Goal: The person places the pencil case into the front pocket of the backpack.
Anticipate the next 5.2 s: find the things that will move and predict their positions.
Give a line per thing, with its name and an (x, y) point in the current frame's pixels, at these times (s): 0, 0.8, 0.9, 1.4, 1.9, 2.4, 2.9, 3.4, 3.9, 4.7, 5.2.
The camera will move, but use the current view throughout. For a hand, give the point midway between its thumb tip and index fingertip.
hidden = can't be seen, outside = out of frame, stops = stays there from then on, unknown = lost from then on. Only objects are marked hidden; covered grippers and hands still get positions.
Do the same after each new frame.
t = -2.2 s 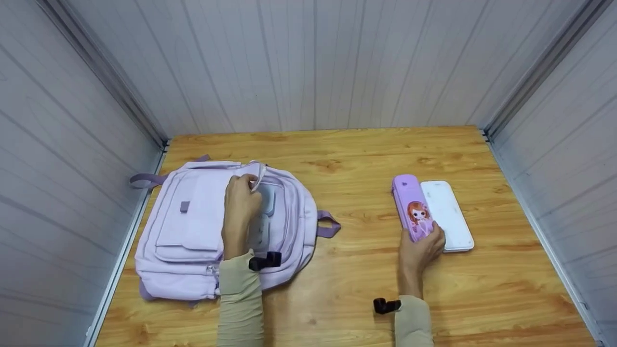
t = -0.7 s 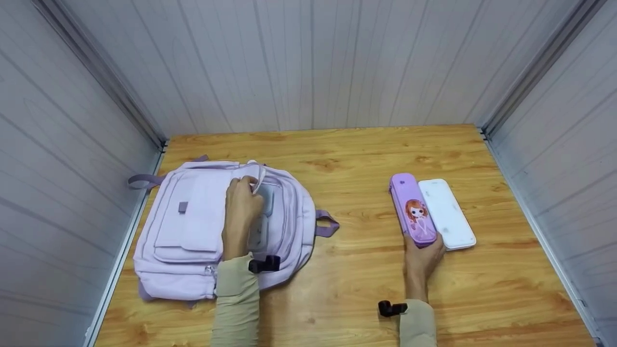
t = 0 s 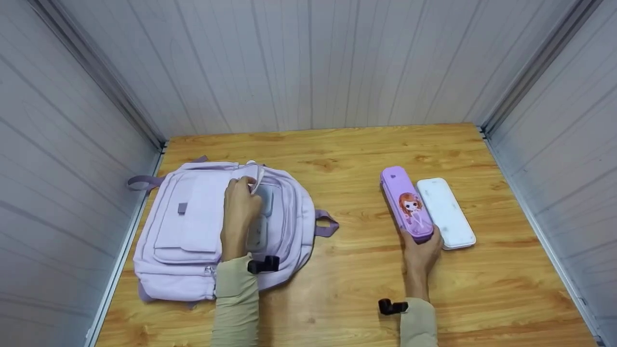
purple cartoon pencil case: (407, 202) (376, 193) (372, 192) (353, 191) (334, 194) (307, 203) (295, 204) (286, 198) stops
right hand: (415, 226) (391, 216) (389, 215) (371, 210) (356, 211) (332, 215) (318, 212) (310, 202) (302, 199) stops

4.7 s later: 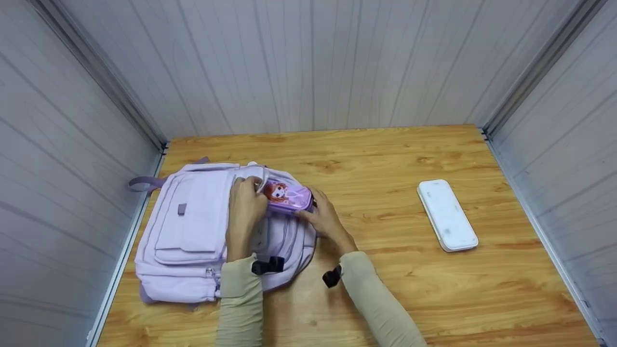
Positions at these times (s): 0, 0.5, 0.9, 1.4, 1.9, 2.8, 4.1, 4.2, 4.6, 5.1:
right hand: (299, 197) (302, 197) (300, 196) (292, 194) (283, 194) (278, 193) (270, 200) (270, 200) (273, 199) (293, 197)

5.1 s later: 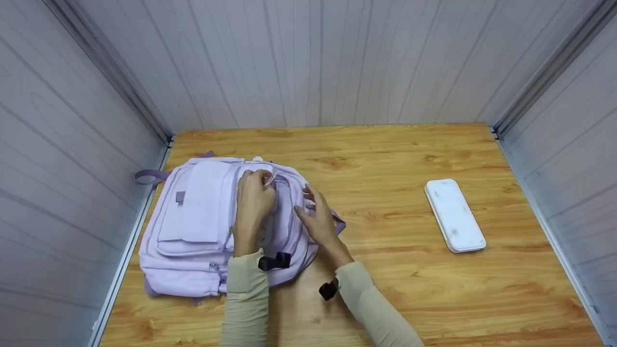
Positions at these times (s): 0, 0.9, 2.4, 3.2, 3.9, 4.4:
white pencil case: (455, 215) (455, 215) (455, 214) (456, 215) (454, 211) (444, 201)
right hand: (298, 194) (359, 203) (466, 228) (464, 235) (465, 230) (458, 223)

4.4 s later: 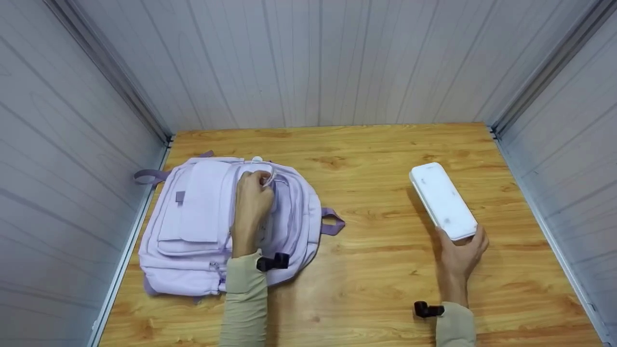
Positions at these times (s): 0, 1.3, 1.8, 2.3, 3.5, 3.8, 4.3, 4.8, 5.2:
white pencil case: (443, 200) (396, 199) (368, 207) (337, 219) (285, 234) (281, 231) (279, 229) (276, 228) (273, 225)
right hand: (456, 222) (415, 218) (393, 222) (365, 228) (310, 234) (303, 231) (301, 228) (299, 228) (288, 224)

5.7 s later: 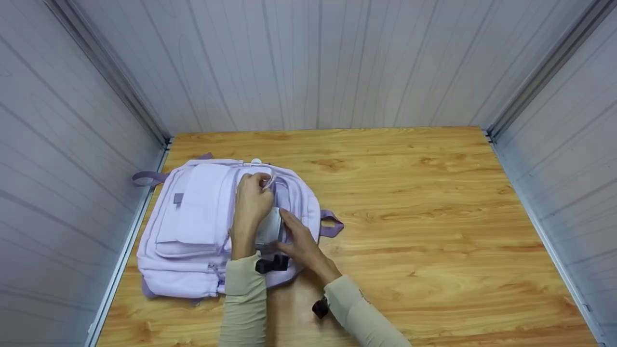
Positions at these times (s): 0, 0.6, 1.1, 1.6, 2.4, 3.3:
left hand: (265, 182) (266, 181) (266, 182) (267, 181) (268, 182) (283, 196)
right hand: (275, 224) (268, 223) (259, 224) (258, 222) (263, 222) (319, 212)

